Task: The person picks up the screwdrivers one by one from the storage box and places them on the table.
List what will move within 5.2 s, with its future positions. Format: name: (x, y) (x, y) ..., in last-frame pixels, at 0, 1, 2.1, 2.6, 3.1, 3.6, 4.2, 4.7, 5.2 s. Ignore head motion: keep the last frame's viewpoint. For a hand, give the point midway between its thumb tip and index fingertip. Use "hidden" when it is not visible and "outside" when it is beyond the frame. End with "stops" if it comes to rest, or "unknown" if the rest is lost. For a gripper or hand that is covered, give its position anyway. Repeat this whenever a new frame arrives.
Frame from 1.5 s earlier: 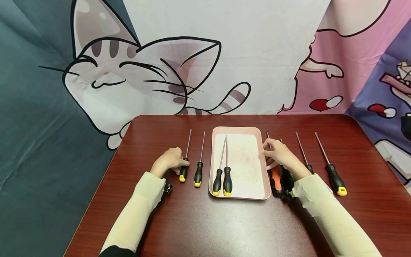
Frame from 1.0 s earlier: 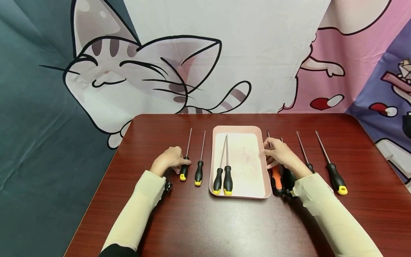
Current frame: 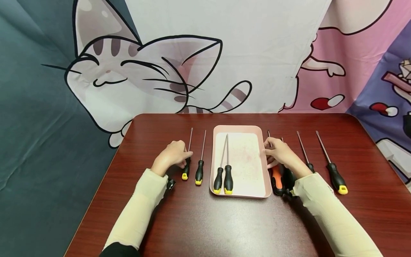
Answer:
large black and yellow screwdriver: (228, 168) (228, 168) (228, 168) (230, 171) (232, 168) (233, 166) (235, 163) (234, 163) (237, 159)
left hand: (188, 157) (220, 158) (233, 165) (235, 172) (233, 170) (233, 169) (235, 168) (235, 167) (237, 163)

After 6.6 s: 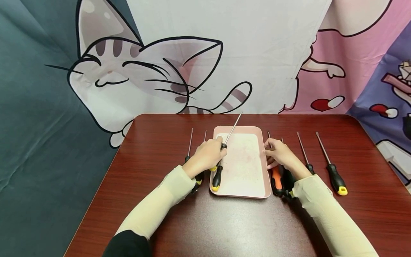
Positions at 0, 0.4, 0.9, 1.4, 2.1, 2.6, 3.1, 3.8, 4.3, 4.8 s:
large black and yellow screwdriver: (223, 146) (210, 143) (199, 143) (186, 143) (173, 148) (171, 151) (171, 153) stops
left hand: (223, 149) (210, 146) (198, 145) (185, 146) (171, 149) (170, 152) (169, 154) (169, 157) (168, 157) (171, 140)

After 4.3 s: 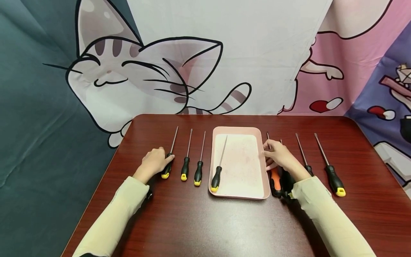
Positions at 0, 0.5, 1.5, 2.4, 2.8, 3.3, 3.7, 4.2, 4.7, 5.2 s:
left hand: (167, 158) (170, 140) (208, 143) (222, 151) (226, 156) (224, 170) (223, 173) (223, 175) stops

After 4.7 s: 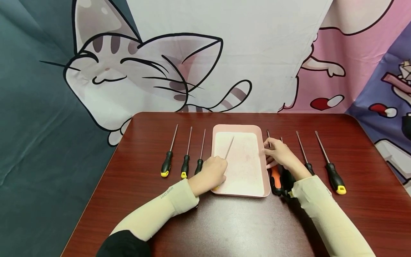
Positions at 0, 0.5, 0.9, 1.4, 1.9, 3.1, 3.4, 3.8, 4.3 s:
black and yellow screwdriver: (222, 166) (223, 167) (225, 168) (226, 168) (225, 165) (215, 153) (209, 149) (198, 145) (183, 145)
left hand: (223, 175) (224, 175) (223, 175) (224, 175) (222, 172) (211, 160) (205, 156) (195, 151) (181, 150)

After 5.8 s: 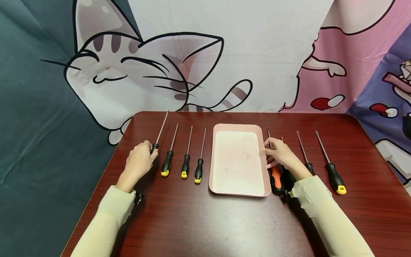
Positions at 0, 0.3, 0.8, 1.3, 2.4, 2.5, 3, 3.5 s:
left hand: (152, 151) (151, 152) (150, 154) (150, 156) (151, 158) stops

